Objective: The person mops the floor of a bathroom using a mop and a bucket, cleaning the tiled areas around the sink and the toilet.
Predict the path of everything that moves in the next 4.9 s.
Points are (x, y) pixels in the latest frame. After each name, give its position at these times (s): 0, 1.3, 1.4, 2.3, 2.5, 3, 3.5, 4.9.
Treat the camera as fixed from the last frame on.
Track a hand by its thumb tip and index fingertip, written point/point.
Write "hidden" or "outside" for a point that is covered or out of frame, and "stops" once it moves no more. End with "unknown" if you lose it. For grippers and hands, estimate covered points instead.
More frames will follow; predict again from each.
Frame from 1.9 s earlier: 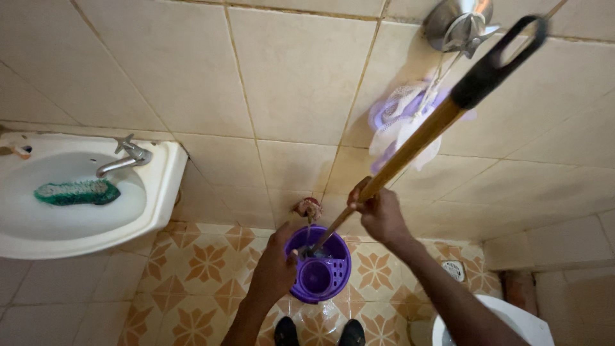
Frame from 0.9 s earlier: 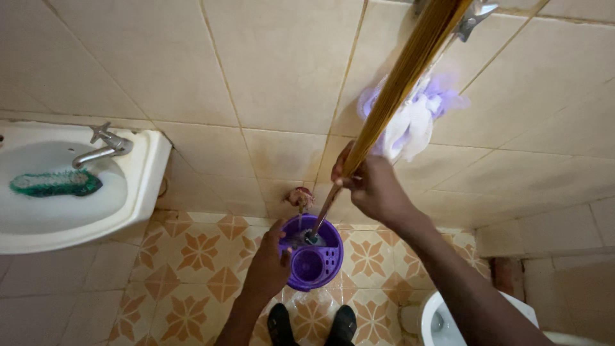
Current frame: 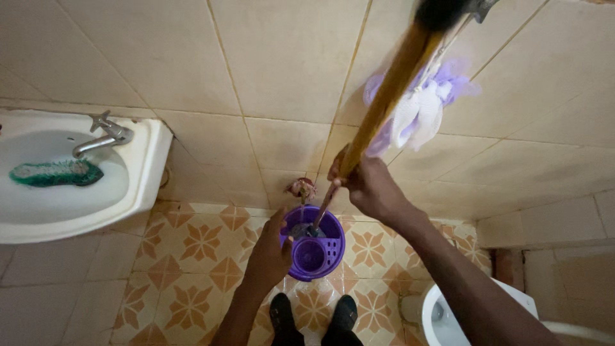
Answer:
wooden-handled string mop: (359, 146) (340, 120) (347, 120) (380, 123) (408, 127) (468, 130) (387, 182) (406, 177)
left hand: (289, 242)/(282, 209) (325, 206)/(313, 181) (330, 199)/(313, 173) (353, 178)/(352, 162) (380, 174)/(382, 154) (429, 177)/(433, 149) (389, 206)/(383, 193) (420, 197)/(392, 199)
right hand: (340, 182)/(337, 172) (324, 115)/(333, 96) (334, 101)/(346, 81) (414, 85)/(411, 20) (422, 80)/(406, 23) outside/(491, 17) (440, 67)/(414, 133) (439, 67)/(437, 131)

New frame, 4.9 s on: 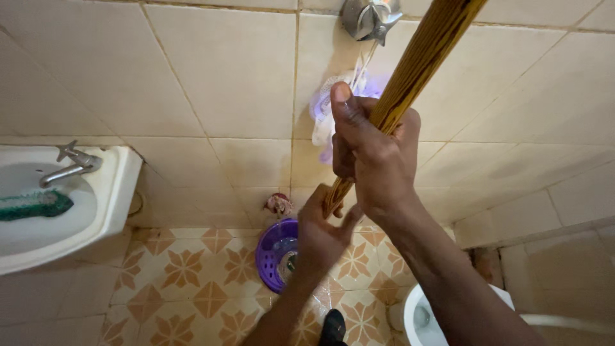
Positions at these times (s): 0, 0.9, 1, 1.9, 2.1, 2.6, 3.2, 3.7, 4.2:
wooden-handled string mop: (340, 189) (396, 154) (385, 153) (351, 149) (363, 153) (383, 167) (433, 135) (451, 126) (388, 155)
left hand: (364, 207)/(340, 211) (360, 206)/(352, 214) (361, 209)/(355, 215) (347, 204)/(342, 202) (351, 212)/(344, 216) (383, 172)/(369, 193) (421, 142)/(400, 161) (436, 137)/(416, 153) (378, 175)/(368, 189)
right hand: (339, 88)/(351, 145) (369, 129)/(372, 171) (358, 137)/(359, 175) (327, 149)/(344, 181) (337, 152)/(353, 182) (419, 58)/(413, 118) outside/(548, 81) outside/(574, 65) (436, 69)/(434, 110)

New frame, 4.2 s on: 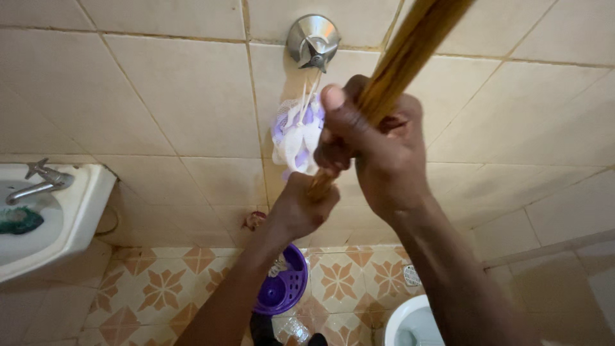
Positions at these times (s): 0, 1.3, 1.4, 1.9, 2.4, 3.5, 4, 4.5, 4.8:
wooden-handled string mop: (329, 175) (329, 196) (330, 184) (343, 195) (355, 202) (298, 167) (301, 179) (289, 193) (279, 201)
left hand: (334, 193)/(325, 207) (278, 243)/(282, 224) (274, 242)/(279, 223) (272, 244)/(277, 226) (278, 242)/(282, 224) (288, 233)/(278, 227) (280, 242)/(275, 223) (284, 239)/(277, 222) (276, 240)/(271, 230)
right hand: (331, 97)/(343, 134) (285, 216)/(293, 229) (291, 198)/(299, 214) (306, 204)/(307, 218) (309, 209)/(317, 223) (265, 175)/(277, 196) (271, 193)/(284, 211) (256, 209)/(265, 225) (258, 230)/(264, 219)

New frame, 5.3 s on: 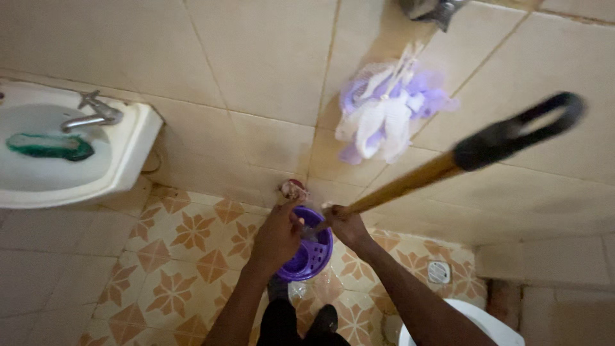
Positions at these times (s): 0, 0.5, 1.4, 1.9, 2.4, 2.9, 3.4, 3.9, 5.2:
wooden-handled string mop: (379, 197) (396, 157) (412, 181) (403, 151) (348, 193) (334, 201) (354, 159) (352, 152) (363, 148)
left hand: (299, 222)/(299, 199) (307, 229)/(306, 212) (367, 222)/(352, 191) (373, 171)/(353, 190) (362, 183)/(344, 209) (349, 205)/(335, 208) (347, 205)/(333, 220) (340, 196)/(334, 218) (340, 211)/(333, 212)
right hand: (324, 210)/(326, 221) (365, 159)/(367, 160) (447, 100)/(467, 135) unknown

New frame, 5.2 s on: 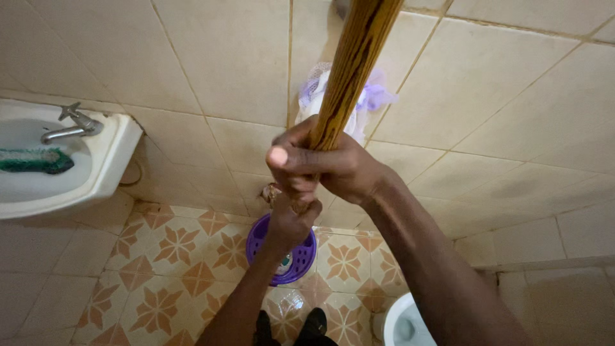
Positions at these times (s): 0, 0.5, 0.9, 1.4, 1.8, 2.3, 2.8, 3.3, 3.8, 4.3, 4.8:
wooden-handled string mop: (325, 142) (309, 150) (330, 161) (353, 152) (339, 170) (322, 181) (330, 151) (320, 156) (310, 158) (307, 157) (290, 153)
left hand: (317, 205)/(311, 208) (321, 194)/(315, 204) (326, 208)/(320, 211) (333, 212)/(328, 211) (314, 225)/(314, 213) (327, 196)/(315, 199) (324, 179)/(320, 162) (308, 185)/(301, 176) (298, 191)/(293, 186) (298, 188)/(290, 189) (289, 187)/(283, 187)
right hand: (276, 151)/(309, 172) (268, 129)/(277, 166) (302, 143)/(305, 181) (311, 135)/(323, 170) (295, 182)/(306, 204) (335, 98)/(335, 146) (364, 47)/(364, 113) (346, 62)/(349, 123) (326, 65)/(331, 125) (312, 73)/(320, 126) (277, 78)/(290, 119)

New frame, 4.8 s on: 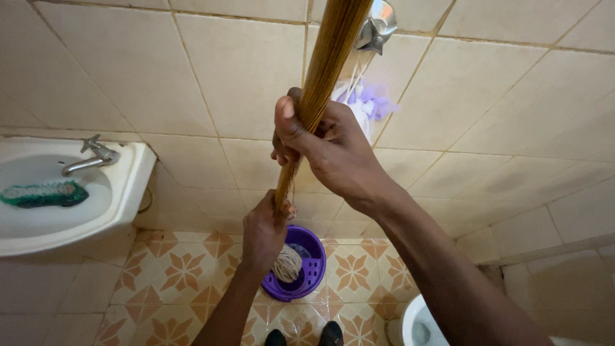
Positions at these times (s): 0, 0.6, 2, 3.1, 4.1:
wooden-handled string mop: (289, 171) (320, 173) (363, 184) (351, 169) (345, 174)
left hand: (290, 204)/(285, 205) (317, 211)/(315, 209) (280, 225)/(276, 219) (277, 201)/(269, 198) (279, 196)/(277, 192)
right hand: (277, 106)/(290, 140) (297, 135)/(317, 166) (429, 110)/(427, 153) (399, 115)/(402, 147) (394, 112)/(390, 146)

